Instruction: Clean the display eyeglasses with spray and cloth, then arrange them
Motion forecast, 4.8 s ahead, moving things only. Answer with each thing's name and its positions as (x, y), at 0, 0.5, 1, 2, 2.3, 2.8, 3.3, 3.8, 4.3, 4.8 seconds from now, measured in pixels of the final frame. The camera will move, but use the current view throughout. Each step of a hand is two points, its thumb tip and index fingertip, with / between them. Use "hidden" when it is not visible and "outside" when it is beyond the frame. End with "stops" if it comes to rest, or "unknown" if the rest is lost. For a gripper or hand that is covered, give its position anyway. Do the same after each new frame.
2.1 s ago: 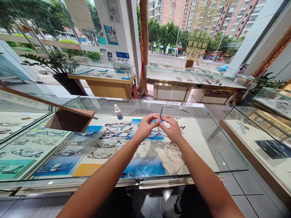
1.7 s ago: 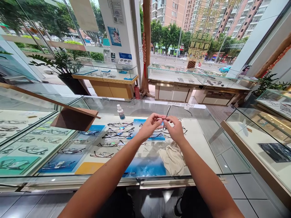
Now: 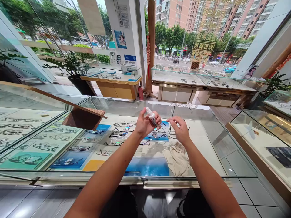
thin-framed eyeglasses with tag: (174, 116) (169, 121) (170, 120) (177, 117) (178, 116) (177, 116) (183, 113) (184, 114) (185, 114) (180, 116)
small white spray bottle: (151, 117) (156, 120) (159, 120) (143, 110) (142, 111) (143, 114) stops
beige cleaning cloth: (176, 159) (176, 159) (176, 159) (176, 159) (176, 159) (176, 159) (176, 159) (180, 146) (164, 126) (159, 120)
left hand: (144, 105)/(154, 119) (160, 116)/(160, 121) (162, 117)/(161, 123) (146, 111)/(146, 110) (144, 113)/(144, 110) (144, 116)/(144, 114) (183, 158)/(178, 154) (176, 145)/(175, 148) (164, 116)/(165, 118) (156, 116)/(161, 110)
right hand: (170, 120)/(168, 124) (167, 124)/(163, 128) (168, 122)/(165, 127) (176, 117)/(172, 119) (177, 117)/(173, 119) (176, 117)/(173, 119) (183, 113)/(181, 117) (184, 113)/(181, 116) (184, 114)/(181, 116) (179, 118)/(175, 121)

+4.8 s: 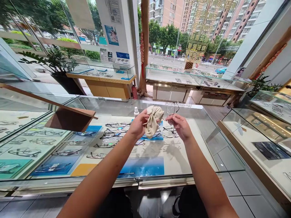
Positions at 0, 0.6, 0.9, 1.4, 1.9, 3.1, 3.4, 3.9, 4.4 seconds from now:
thin-framed eyeglasses with tag: (174, 116) (166, 120) (164, 122) (163, 125) (163, 123) (162, 124) (162, 128) (177, 116) (170, 114)
beige cleaning cloth: (153, 120) (158, 122) (156, 127) (157, 124) (157, 124) (155, 126) (156, 128) (155, 123) (161, 128)
left hand: (150, 116)/(155, 110) (158, 116)/(157, 113) (160, 120)/(158, 114) (158, 116)/(158, 121) (160, 120)/(160, 122) (158, 115)/(157, 121) (158, 115)/(157, 121) (155, 113)/(156, 117) (163, 122)/(164, 126)
right hand: (173, 117)/(169, 121) (166, 122)/(162, 126) (164, 125)/(162, 131) (162, 128)/(161, 133) (164, 127)/(163, 132) (162, 126)/(160, 132) (159, 129)/(157, 136) (180, 114)/(175, 119) (172, 117)/(168, 120)

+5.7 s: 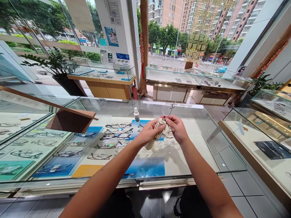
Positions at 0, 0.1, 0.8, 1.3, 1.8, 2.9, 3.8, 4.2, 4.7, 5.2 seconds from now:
thin-framed eyeglasses with tag: (167, 115) (166, 116) (165, 117) (166, 116) (167, 116) (166, 116) (188, 109) (181, 111) (157, 119) (164, 88)
beige cleaning cloth: (158, 130) (159, 129) (158, 134) (158, 131) (158, 131) (157, 132) (173, 145) (172, 157) stops
left hand: (166, 125)/(167, 124) (166, 124)/(166, 122) (164, 122)/(167, 124) (165, 123)/(167, 122) (165, 123)/(166, 121) (164, 122)/(166, 126) (175, 143)/(174, 149) (179, 149)/(175, 143) (162, 125)/(154, 111) (161, 94)/(150, 81)
right hand: (166, 120)/(165, 121) (165, 121)/(164, 122) (166, 120)/(166, 121) (166, 119)/(166, 120) (166, 120)/(165, 120) (167, 119)/(167, 120) (192, 109)/(190, 110) (184, 112)/(182, 114) (167, 119)/(168, 123) (179, 92)/(178, 82)

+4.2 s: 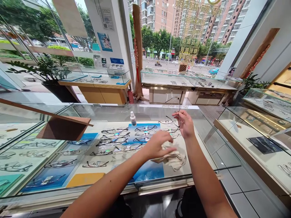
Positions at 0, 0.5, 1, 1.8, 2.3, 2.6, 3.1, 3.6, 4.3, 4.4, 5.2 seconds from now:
thin-framed eyeglasses with tag: (176, 113) (153, 121) (158, 92) (161, 86) (161, 85) (158, 84) (156, 86) (161, 86) (160, 84) (159, 84) (156, 79)
left hand: (176, 150)/(172, 144) (159, 128)/(150, 114) (155, 98)/(145, 86) (151, 93)/(141, 81) (152, 91)/(142, 80) (153, 91)/(137, 78) (153, 91)/(137, 78) (154, 92)/(141, 81) (154, 90)/(139, 77) (153, 90)/(139, 77) (149, 89)/(131, 72)
right hand: (179, 113)/(178, 115) (163, 121)/(164, 125) (172, 95)/(171, 86) (173, 93)/(177, 82) (173, 93)/(177, 81) (174, 91)/(176, 79) (174, 91)/(173, 81) (174, 91)/(178, 80) (174, 91)/(176, 80) (173, 91)/(176, 80) (181, 82)/(177, 78)

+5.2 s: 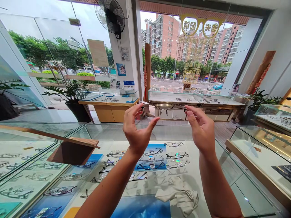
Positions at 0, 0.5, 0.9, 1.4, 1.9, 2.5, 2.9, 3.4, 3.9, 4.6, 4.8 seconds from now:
thin-framed eyeglasses with tag: (165, 109) (167, 113) (168, 119) (167, 120) (168, 121) (172, 122) (175, 135) (179, 145) (180, 147) (178, 143) (178, 133)
left hand: (158, 118)/(143, 105) (160, 118)/(148, 105) (166, 126)/(161, 109) (166, 128)/(163, 109) (165, 128)/(162, 107) (175, 126)/(172, 129) (174, 135)/(173, 137) (174, 145)/(174, 147) (175, 148)/(175, 150) (174, 146)/(175, 146) (173, 139)/(176, 136)
right hand: (188, 112)/(185, 107) (189, 112)/(181, 111) (179, 121)/(177, 121) (175, 126)/(173, 129) (173, 126)/(172, 128) (174, 128)/(172, 129) (192, 131)/(193, 141) (198, 132)/(202, 141) (193, 133)/(198, 141) (191, 133)/(196, 141) (186, 134)/(190, 142)

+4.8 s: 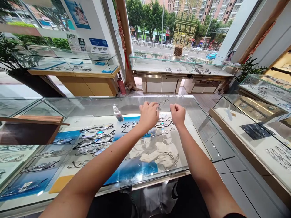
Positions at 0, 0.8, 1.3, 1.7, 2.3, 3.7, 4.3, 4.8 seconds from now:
thin-framed eyeglasses with tag: (161, 104) (139, 108) (141, 109) (142, 108) (141, 110) (145, 110) (150, 109) (149, 109)
left hand: (156, 111)/(160, 107) (138, 114)/(139, 115) (136, 113)/(138, 116) (138, 115)/(140, 118) (138, 116)/(140, 117) (141, 119)/(144, 118) (126, 111)/(121, 103) (124, 117)/(119, 111)
right hand: (171, 104)/(174, 112) (138, 118)/(145, 122) (157, 108)/(157, 109) (158, 109)/(160, 99) (143, 122)/(140, 114) (141, 122)/(141, 120) (146, 116)/(144, 118) (146, 117)/(145, 121)

